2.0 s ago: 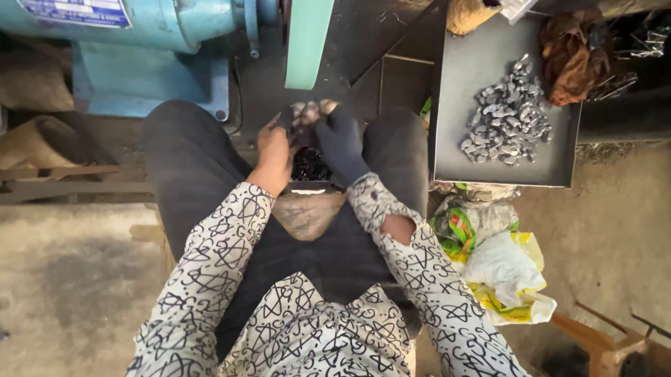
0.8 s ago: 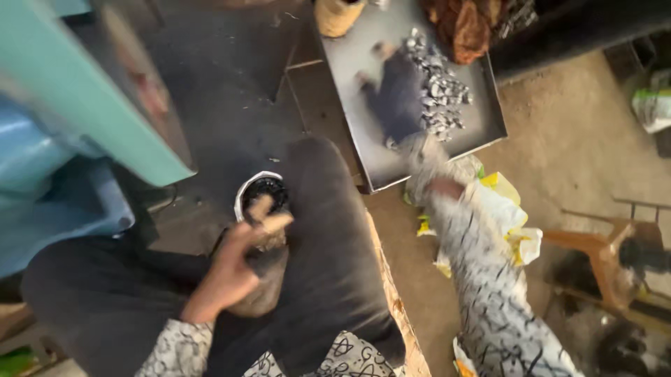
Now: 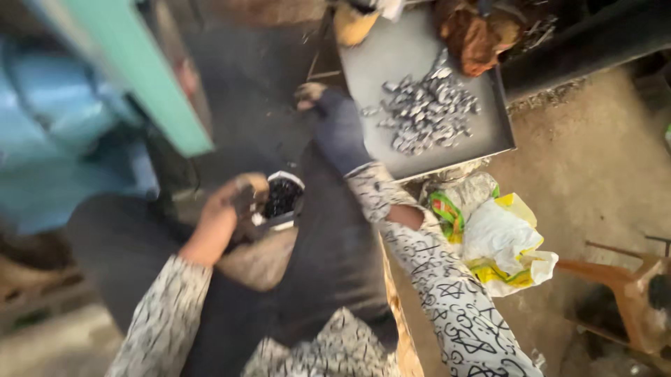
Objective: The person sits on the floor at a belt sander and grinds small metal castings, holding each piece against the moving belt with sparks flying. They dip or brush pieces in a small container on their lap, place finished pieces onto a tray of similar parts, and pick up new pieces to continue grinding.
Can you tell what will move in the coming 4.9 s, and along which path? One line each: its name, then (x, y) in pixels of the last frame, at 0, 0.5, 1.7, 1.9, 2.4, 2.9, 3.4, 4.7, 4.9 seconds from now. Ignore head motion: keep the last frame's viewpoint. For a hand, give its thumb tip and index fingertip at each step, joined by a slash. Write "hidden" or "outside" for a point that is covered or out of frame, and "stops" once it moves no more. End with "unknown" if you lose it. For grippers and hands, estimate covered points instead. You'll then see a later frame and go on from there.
small metal casting: (303, 96) (233, 188) (240, 145) (248, 141) (246, 171) (245, 137) (229, 147) hidden hidden
small metal casting: (369, 111) (369, 111) (369, 111) (369, 111) (369, 111) (369, 111) (369, 111) (222, 200) (218, 164)
left hand: (247, 197)/(260, 182) (217, 175)/(222, 162) (230, 164)/(234, 149) (246, 165)/(248, 144) (230, 164)/(239, 159) (240, 171)/(234, 148) (232, 168)/(233, 152) (218, 177)/(219, 166) (218, 167)/(227, 158)
right hand: (314, 100)/(309, 96) (234, 182)/(232, 190) (248, 150)/(247, 153) (255, 140)/(250, 141) (246, 169)/(249, 181) (252, 134)/(248, 134) (245, 164)/(243, 164) (240, 194)/(234, 185) (238, 172)/(231, 172)

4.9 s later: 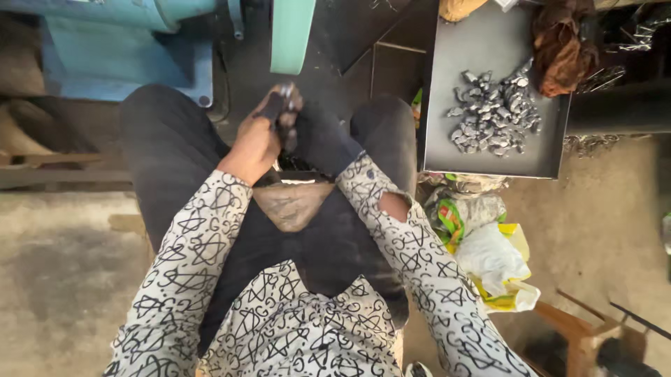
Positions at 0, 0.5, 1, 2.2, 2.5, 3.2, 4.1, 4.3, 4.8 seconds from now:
small metal casting: (286, 92) (289, 90) (303, 79) (299, 103) (293, 79) hidden hidden hidden hidden
small metal casting: (454, 112) (454, 112) (454, 112) (454, 112) (454, 112) (447, 95) (295, 83) (293, 95) (304, 81)
left hand: (278, 97)/(288, 91) (287, 105)/(296, 94) (293, 107)/(300, 87) (296, 114)/(300, 94) (292, 93)/(301, 87) (294, 172)/(309, 143) (279, 113)/(286, 86) (284, 101)/(292, 88) (289, 114)/(291, 88)
right hand: (291, 110)/(283, 108) (298, 108)/(296, 104) (312, 83)/(304, 87) (307, 116)/(306, 117) (302, 101)/(297, 103) (441, 97)/(443, 92) (296, 94)/(289, 98) (289, 111)/(288, 111) (307, 91)/(304, 93)

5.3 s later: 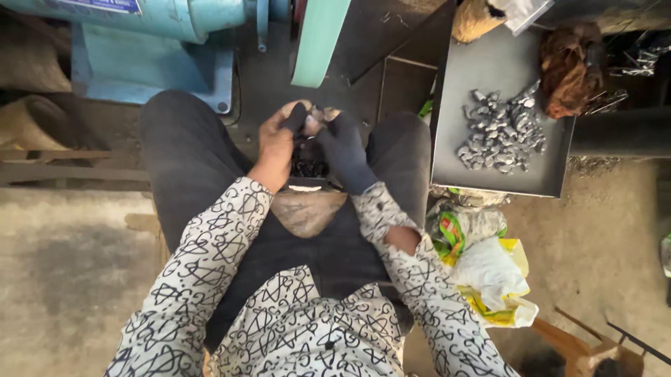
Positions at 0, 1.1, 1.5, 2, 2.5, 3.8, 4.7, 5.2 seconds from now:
small metal casting: (316, 113) (306, 99) hidden hidden hidden hidden hidden hidden
small metal casting: hidden hidden (474, 87) (295, 131) (309, 97) (316, 117) (303, 93) hidden
left hand: (303, 114)/(308, 107) (306, 118)/(309, 108) (305, 168)/(319, 141) (286, 113)/(292, 111) (296, 107)/(309, 104) (309, 116)/(314, 103) (301, 109)/(308, 100) (302, 163)/(315, 131)
right hand: (314, 124)/(313, 120) (319, 122)/(320, 114) (459, 91)/(465, 82) (310, 128)/(304, 122) (314, 101)/(301, 105) (322, 114)/(314, 121) (309, 118)/(305, 121) (417, 104)/(434, 87)

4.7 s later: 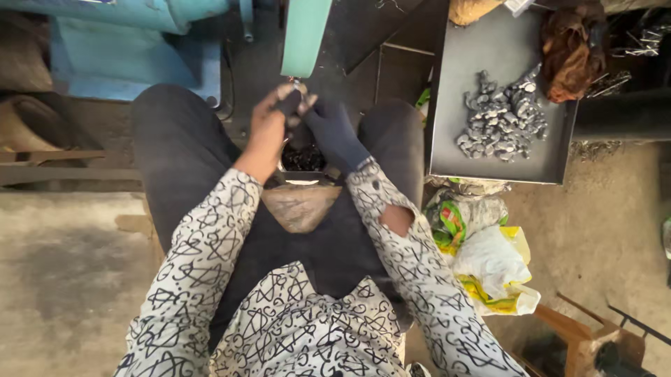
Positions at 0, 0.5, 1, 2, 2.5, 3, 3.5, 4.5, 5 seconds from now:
small metal casting: hidden hidden (305, 112) (290, 128) (319, 85) (309, 87) (297, 98) hidden hidden
small metal casting: hidden hidden (465, 97) (465, 97) (465, 97) (465, 97) (465, 97) (327, 98) (297, 87)
left hand: (294, 100)/(301, 91) (297, 157)/(309, 124) (293, 130)/(301, 97) (283, 113)/(295, 105) (311, 105)/(316, 87) (291, 96)/(301, 88) (293, 111)/(301, 90) (295, 137)/(300, 102) (285, 93)/(298, 90)
right hand: (302, 110)/(299, 113) (414, 92)/(431, 74) (315, 110)/(313, 103) (302, 114)/(305, 104) (323, 90)/(318, 92) (315, 92)/(313, 86) (304, 110)/(300, 113) (332, 108)/(330, 101) (303, 94)/(299, 100)

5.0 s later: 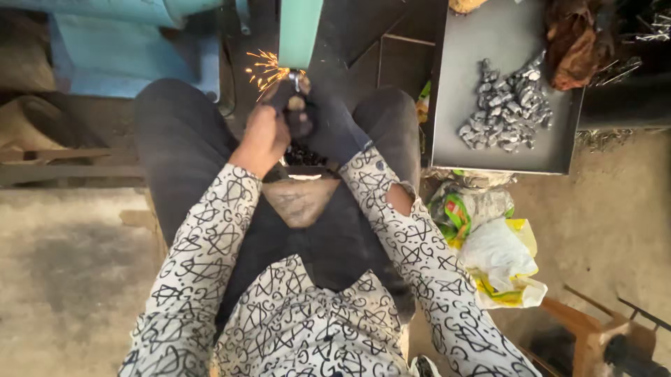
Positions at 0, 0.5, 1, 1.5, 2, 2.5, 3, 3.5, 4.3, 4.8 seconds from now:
small metal casting: (296, 80) (282, 122) (317, 83) (308, 75) (295, 75) hidden hidden hidden hidden hidden
small metal casting: hidden hidden hidden hidden hidden hidden (290, 101) (300, 79) (310, 75) (303, 107)
left hand: (285, 87)/(298, 83) (285, 105)/(295, 98) (307, 103)/(313, 84) (299, 100)/(304, 76) (297, 90)/(303, 83) (296, 152)/(306, 117) (288, 113)/(296, 103) (286, 91)/(299, 81) (296, 100)/(303, 81) (292, 97)/(298, 92)
right hand: (303, 87)/(299, 93) (299, 116)/(299, 103) (323, 87)/(314, 90) (319, 78)/(314, 76) (305, 97)/(301, 103) (427, 63)/(436, 51) (303, 116)/(310, 103) (302, 83)/(289, 92) (314, 80)/(308, 82) (306, 112)/(306, 104)

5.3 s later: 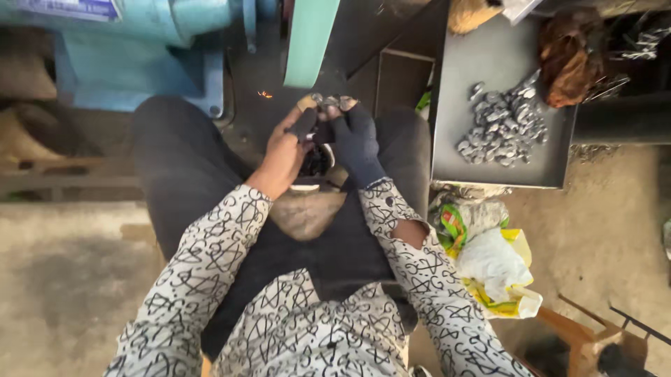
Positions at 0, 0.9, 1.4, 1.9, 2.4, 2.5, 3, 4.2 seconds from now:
small metal casting: (476, 90) (370, 108) (306, 119) (301, 95) (299, 117) (297, 128) (319, 99) (299, 93)
left hand: (307, 122)/(313, 99) (298, 163)/(305, 128) (296, 124)/(300, 112) (288, 108)/(298, 98) (285, 120)/(294, 109) (283, 119)/(291, 108) (308, 113)/(314, 97) (295, 106)/(302, 97)
right hand: (329, 108)/(327, 106) (414, 91)/(424, 75) (311, 131)/(319, 108) (304, 102)/(292, 104) (302, 125)/(307, 112) (299, 129)/(300, 121) (325, 105)/(318, 108) (300, 112)/(297, 114)

